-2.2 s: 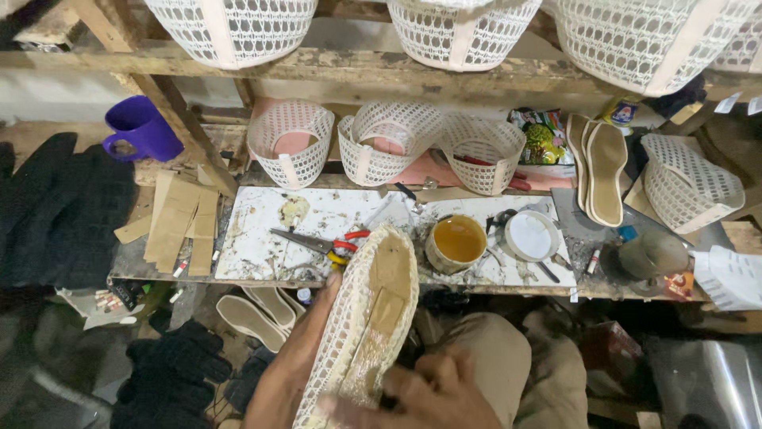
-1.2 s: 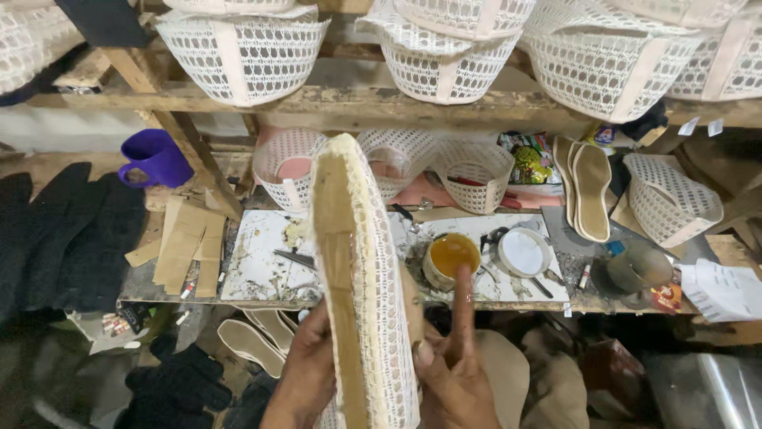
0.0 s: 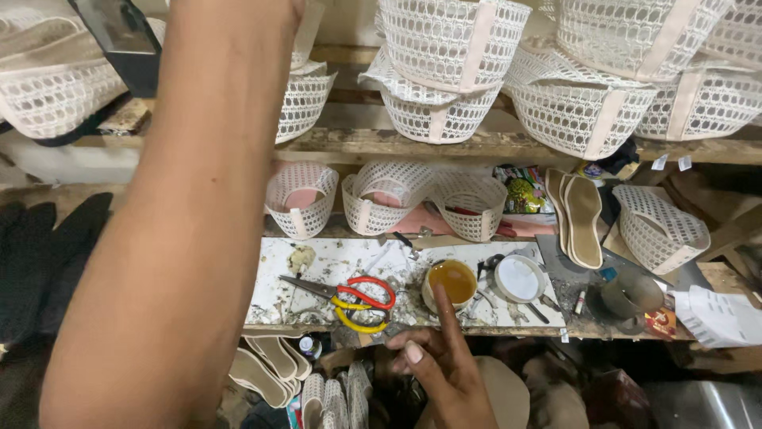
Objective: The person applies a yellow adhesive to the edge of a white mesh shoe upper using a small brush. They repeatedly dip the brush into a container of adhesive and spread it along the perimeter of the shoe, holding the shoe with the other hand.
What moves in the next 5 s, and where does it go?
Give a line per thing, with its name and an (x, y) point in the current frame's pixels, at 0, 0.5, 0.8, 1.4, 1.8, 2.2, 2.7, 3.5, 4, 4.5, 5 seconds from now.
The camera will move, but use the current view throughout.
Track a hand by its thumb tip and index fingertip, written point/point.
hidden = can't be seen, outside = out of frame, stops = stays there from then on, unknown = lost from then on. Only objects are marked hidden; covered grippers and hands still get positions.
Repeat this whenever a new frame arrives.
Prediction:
white mesh shoe on a last: hidden outside outside (332, 425) (333, 388) (422, 321) (371, 311) (380, 331) (376, 340) stops
right hand: (415, 347)/(439, 288) (433, 308)/(460, 248) (412, 294)/(442, 227) (447, 305)/(469, 249) (381, 348)/(399, 283) (461, 273)/(496, 232) (456, 281)/(465, 232) (454, 301)/(459, 286) (464, 302)/(470, 292) (440, 347)/(422, 306) (441, 343)/(409, 292)

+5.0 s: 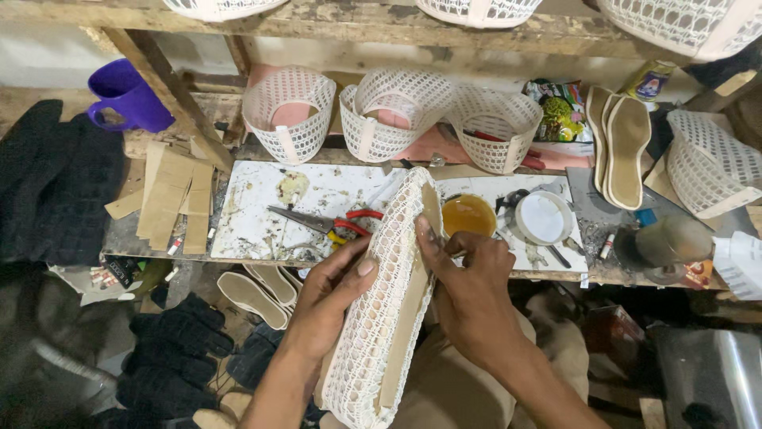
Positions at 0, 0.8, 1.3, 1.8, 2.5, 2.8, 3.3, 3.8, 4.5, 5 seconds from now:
white mesh shoe on a last: (381, 300) (372, 288) (369, 286) (373, 303) (363, 288) (360, 286) (356, 283) (364, 319) (363, 315) (350, 288)
left hand: (371, 267)/(382, 241) (364, 252)/(371, 227) (362, 251)/(365, 221) (370, 272)/(373, 238) (362, 260)/(357, 224) (363, 258)/(355, 221) (353, 256)/(347, 221) (350, 283)/(364, 263) (351, 272)/(365, 256) (316, 275)/(342, 243)
right hand: (449, 286)/(418, 232) (440, 299)/(405, 258) (445, 317)/(400, 277) (449, 299)/(418, 252) (436, 325)/(410, 287) (437, 332)/(410, 299) (433, 367)/(400, 331) (446, 302)/(399, 290) (416, 361)/(375, 337) (458, 248)/(472, 223)

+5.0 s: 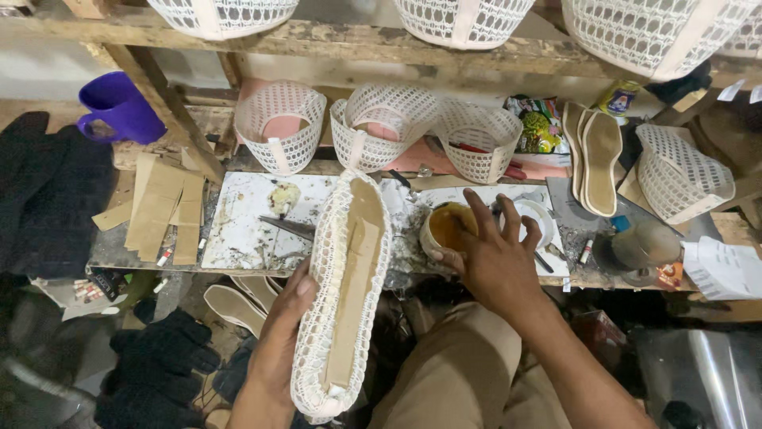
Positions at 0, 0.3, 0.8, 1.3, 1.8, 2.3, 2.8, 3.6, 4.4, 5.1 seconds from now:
white mesh shoe on a last: (342, 296) (354, 292) (368, 282) (368, 286) (358, 271) (354, 269) (360, 282) (351, 276) (363, 301) (362, 302)
left hand: (309, 282)/(334, 251) (331, 287)/(339, 244) (350, 272)/(354, 229) (362, 277)/(353, 224) (352, 262)/(340, 217) (346, 258)/(334, 215) (354, 269)/(345, 224) (349, 264)/(335, 223) (346, 280)/(356, 242) (346, 270)/(364, 250)
right hand: (446, 255)/(459, 231) (466, 242)/(470, 231) (424, 335)/(395, 281) (428, 312)/(400, 260) (420, 342)/(388, 299) (413, 373)/(379, 329) (436, 319)/(394, 286) (415, 380)/(380, 361) (425, 344)/(378, 326) (397, 378)/(354, 374)

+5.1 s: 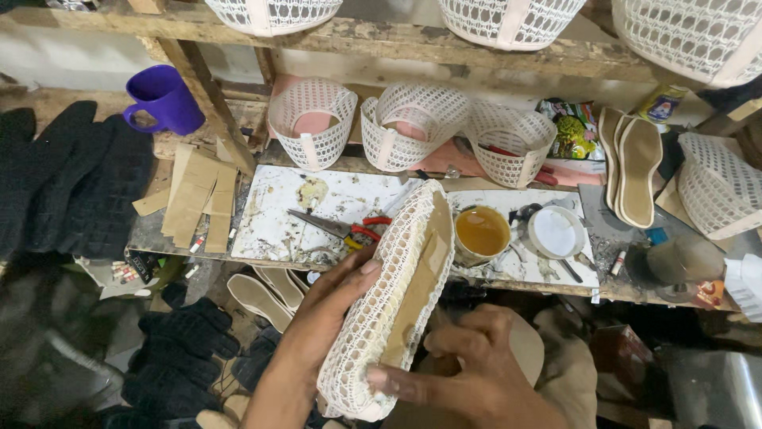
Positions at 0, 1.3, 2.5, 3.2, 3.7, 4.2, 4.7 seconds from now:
white mesh shoe on a last: (386, 300) (368, 269) (353, 322) (370, 327) stops
left hand: (372, 267)/(389, 249) (347, 342)/(346, 254) (333, 274)/(375, 285) (345, 273)/(385, 273) (341, 275)/(375, 271) (338, 277)/(367, 281) (342, 276)/(368, 285)
right hand: (417, 378)/(376, 370) (377, 346)/(480, 238) (464, 290)/(448, 259) (433, 310)/(421, 262) (448, 301)/(409, 273) (462, 300)/(415, 272) (450, 304)/(412, 281)

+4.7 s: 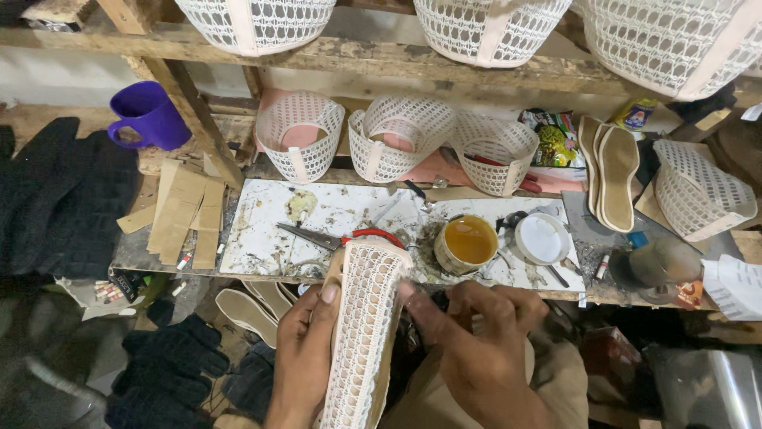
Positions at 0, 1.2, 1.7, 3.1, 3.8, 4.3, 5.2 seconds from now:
white mesh shoe on a last: (363, 340) (357, 349) (352, 346) (364, 331) (360, 327) stops
left hand: (332, 289)/(358, 297) (341, 295)/(372, 296) (337, 292)/(371, 298) (341, 295)/(357, 266) (337, 299)/(352, 262) (347, 301)/(348, 257) (340, 295)/(339, 255)
right hand: (440, 314)/(402, 292) (437, 318)/(402, 288) (421, 342)/(380, 318) (433, 316)/(414, 258) (452, 298)/(420, 249) (434, 304)/(409, 264) (427, 352)/(387, 314)

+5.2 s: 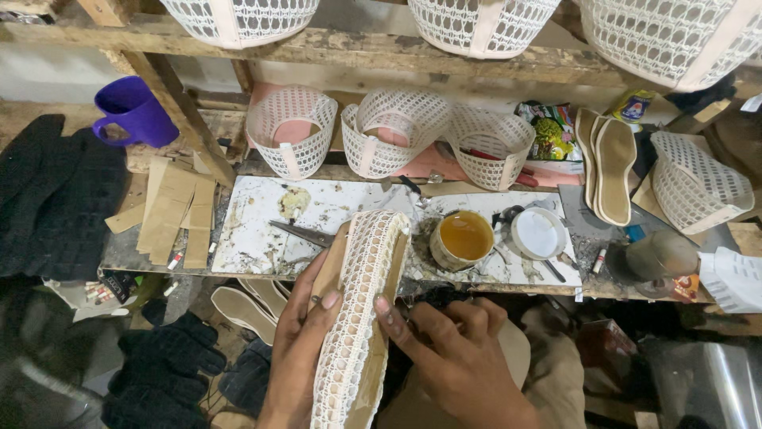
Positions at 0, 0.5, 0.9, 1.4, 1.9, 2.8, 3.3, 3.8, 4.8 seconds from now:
white mesh shoe on a last: (356, 322) (357, 325) (357, 330) (349, 338) (354, 314) (353, 318) (366, 317) (366, 321) (367, 326)
left hand: (334, 294)/(333, 253) (328, 294)/(337, 256) (331, 296)/(347, 266) (327, 294)/(362, 270) (351, 295)/(321, 253) (316, 280)/(360, 271) (339, 275)/(370, 253) (339, 276)/(373, 254) (342, 287)/(355, 253)
right hand: (423, 350)/(383, 312) (416, 342)/(378, 317) (425, 324)/(392, 282) (416, 350)/(374, 315) (420, 317)/(416, 268) (462, 254)/(467, 240) (481, 246)/(476, 253) (434, 321)/(393, 283) (439, 316)/(405, 274)

